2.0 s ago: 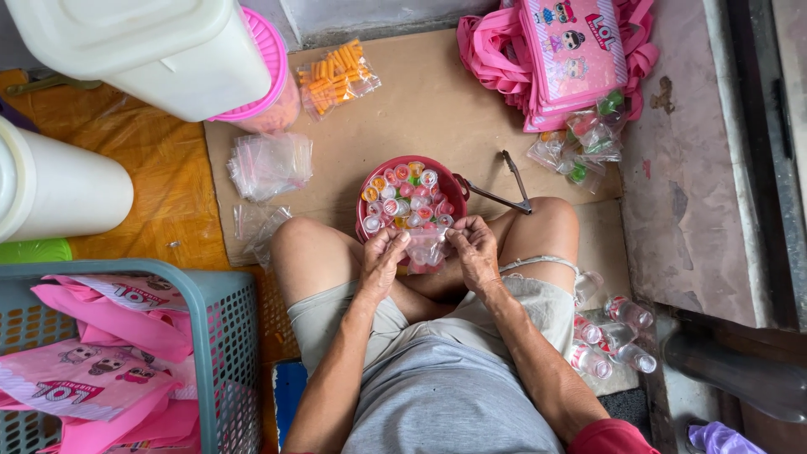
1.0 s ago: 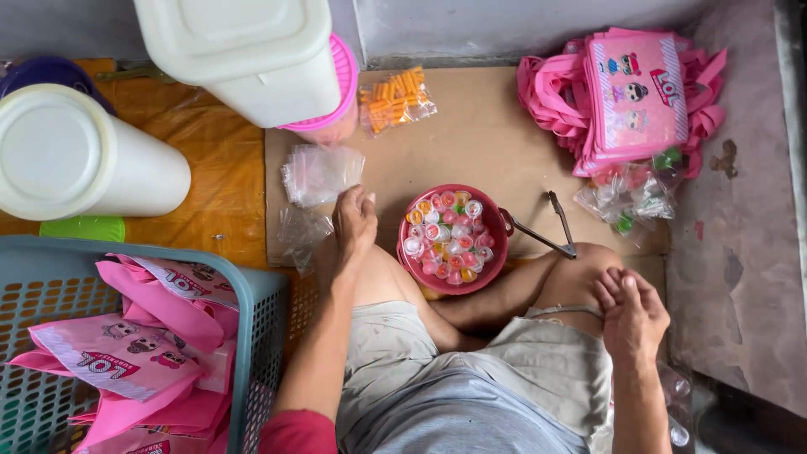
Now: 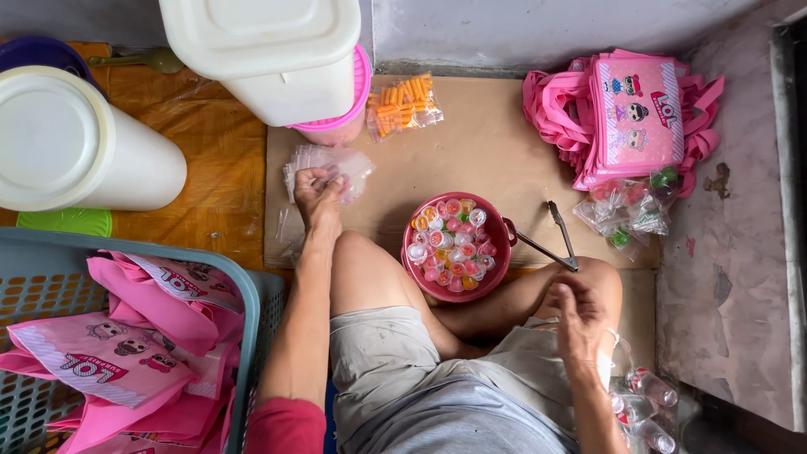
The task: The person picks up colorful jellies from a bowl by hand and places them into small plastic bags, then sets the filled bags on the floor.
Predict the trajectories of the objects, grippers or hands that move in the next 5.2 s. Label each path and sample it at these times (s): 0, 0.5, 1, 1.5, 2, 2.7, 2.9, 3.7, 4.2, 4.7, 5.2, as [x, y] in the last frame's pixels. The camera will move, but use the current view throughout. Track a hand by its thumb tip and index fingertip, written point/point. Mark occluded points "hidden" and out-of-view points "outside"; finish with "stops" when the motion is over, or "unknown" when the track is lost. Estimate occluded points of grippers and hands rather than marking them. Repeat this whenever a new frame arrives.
small clear plastic bag: [343, 174] [453, 277] [446, 266] [408, 235] [413, 236] [435, 252] [433, 251] [428, 249] [433, 249] [438, 252] [445, 251]
white jelly cup: hidden hidden hidden hidden [461, 262] [457, 258] [449, 251] [438, 242] [445, 245] [438, 243] [436, 241]
white jelly cup: hidden hidden hidden hidden hidden hidden hidden hidden [475, 257] [455, 250] [453, 247]
left hand: [340, 176]/[322, 172] [454, 273]/[428, 270] [474, 276]/[465, 265] [421, 235]/[418, 237] [429, 235]/[422, 235] [463, 259]/[438, 236] [460, 259]/[437, 235] [441, 245]/[430, 234] [449, 248]/[438, 236] [462, 257]/[445, 234] [457, 255]/[446, 238]
right hand: [563, 282]/[562, 274] [474, 269]/[481, 263] [470, 270]/[476, 266] [429, 264]/[432, 255] [456, 268]/[465, 253] [459, 269]/[466, 263] [459, 271]/[452, 266] [472, 283]/[479, 276] [486, 256]/[483, 257] [456, 268]/[457, 266] [459, 272]/[448, 275]

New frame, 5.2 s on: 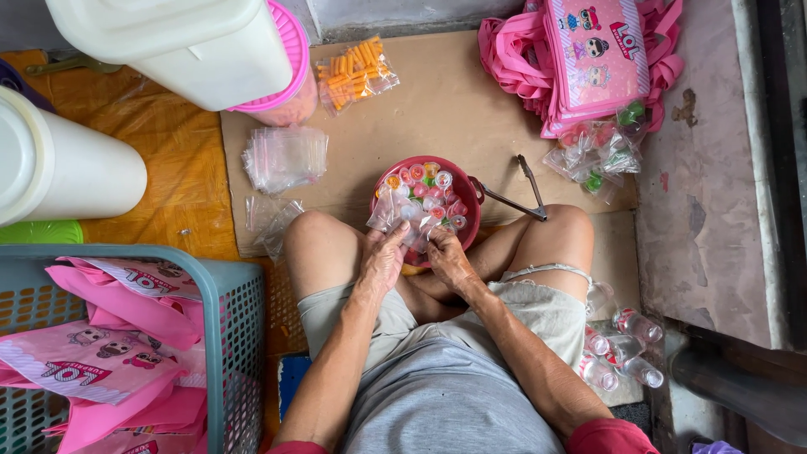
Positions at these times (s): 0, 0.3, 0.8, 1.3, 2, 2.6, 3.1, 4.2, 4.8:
small clear plastic bag: [401, 217] [404, 219] [395, 215] [387, 212] [395, 213] [392, 210] [394, 211] [404, 216] [367, 204]
white jelly cup: [391, 208] [390, 207] [388, 206] [382, 206] [386, 204] [379, 203] [381, 202] [394, 204] [352, 199]
orange jelly cup: hidden hidden hidden hidden [448, 216] [457, 211] [439, 230] [413, 221] [370, 198]
left hand: [413, 219]/[403, 204] [418, 220]/[409, 207] [404, 215]/[393, 201] [399, 211]/[383, 200] [404, 211]/[389, 199] [397, 208]/[379, 195] [392, 208]/[383, 200] [403, 210]/[398, 200] [360, 207]/[358, 199]
right hand: [418, 236]/[407, 241] [423, 232]/[415, 236] [425, 236]/[411, 231] [440, 244]/[449, 242] [446, 223]/[449, 211] [457, 216]/[460, 205] [437, 236]/[439, 224] [419, 227]/[424, 221] [429, 203]/[426, 197]

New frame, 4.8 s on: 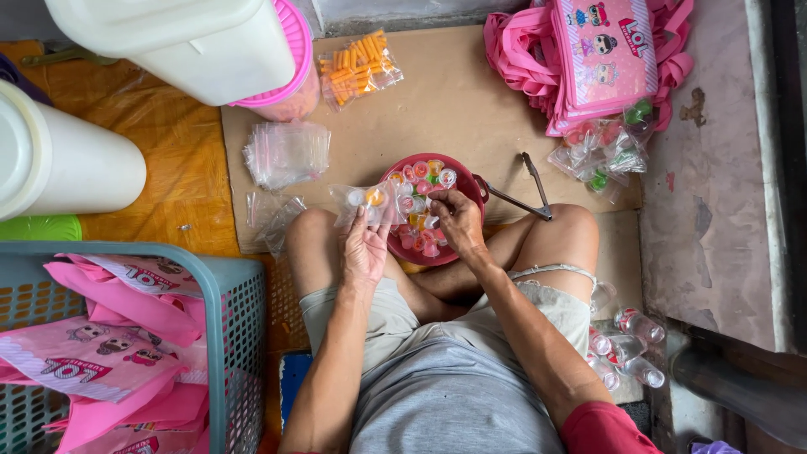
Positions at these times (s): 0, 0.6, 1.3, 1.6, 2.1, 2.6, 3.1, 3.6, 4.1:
small clear plastic bag: [371, 203] [385, 207] [405, 217] [407, 220] [405, 221] [427, 233] [431, 243] stops
white jelly cup: [356, 198] [372, 199] hidden hidden hidden hidden hidden hidden hidden
orange jelly cup: [373, 197] [394, 201] [408, 211] [402, 212] [399, 213] [407, 225] [415, 237] [423, 249] [424, 249]
orange jelly cup: hidden [436, 209] [417, 228] [414, 231] hidden hidden hidden [438, 247] [438, 247]
left hand: [363, 206]/[361, 198] [384, 204]/[383, 195] [409, 218]/[402, 207] [414, 222]/[404, 209] [413, 219]/[401, 203] [428, 239]/[417, 223] [433, 229]/[432, 230] [431, 225]/[436, 235] [433, 227]/[438, 238]
right hand: [433, 202]/[430, 196] [447, 210]/[442, 210] [433, 230]/[422, 230] [429, 232]/[426, 228] [433, 230]/[419, 230] [451, 225]/[464, 211] [448, 227]/[459, 215] stops

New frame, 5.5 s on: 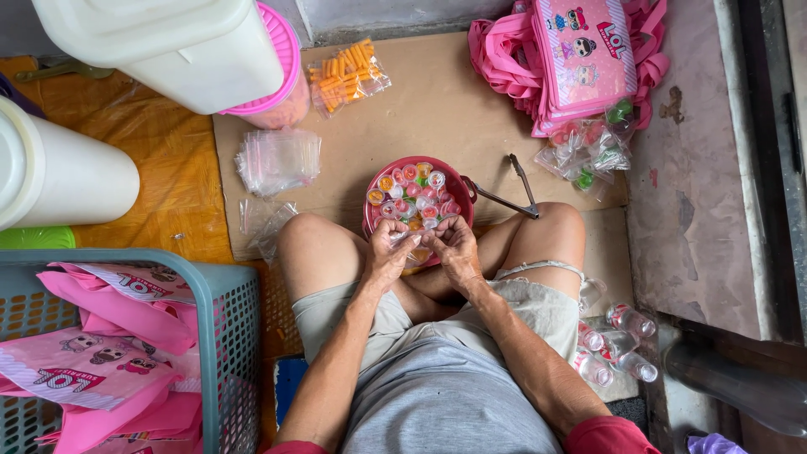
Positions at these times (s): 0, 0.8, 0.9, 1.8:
right hand: [423, 235]/[437, 227] [440, 227]/[453, 223] [442, 229]/[454, 224] [430, 244]/[440, 228]

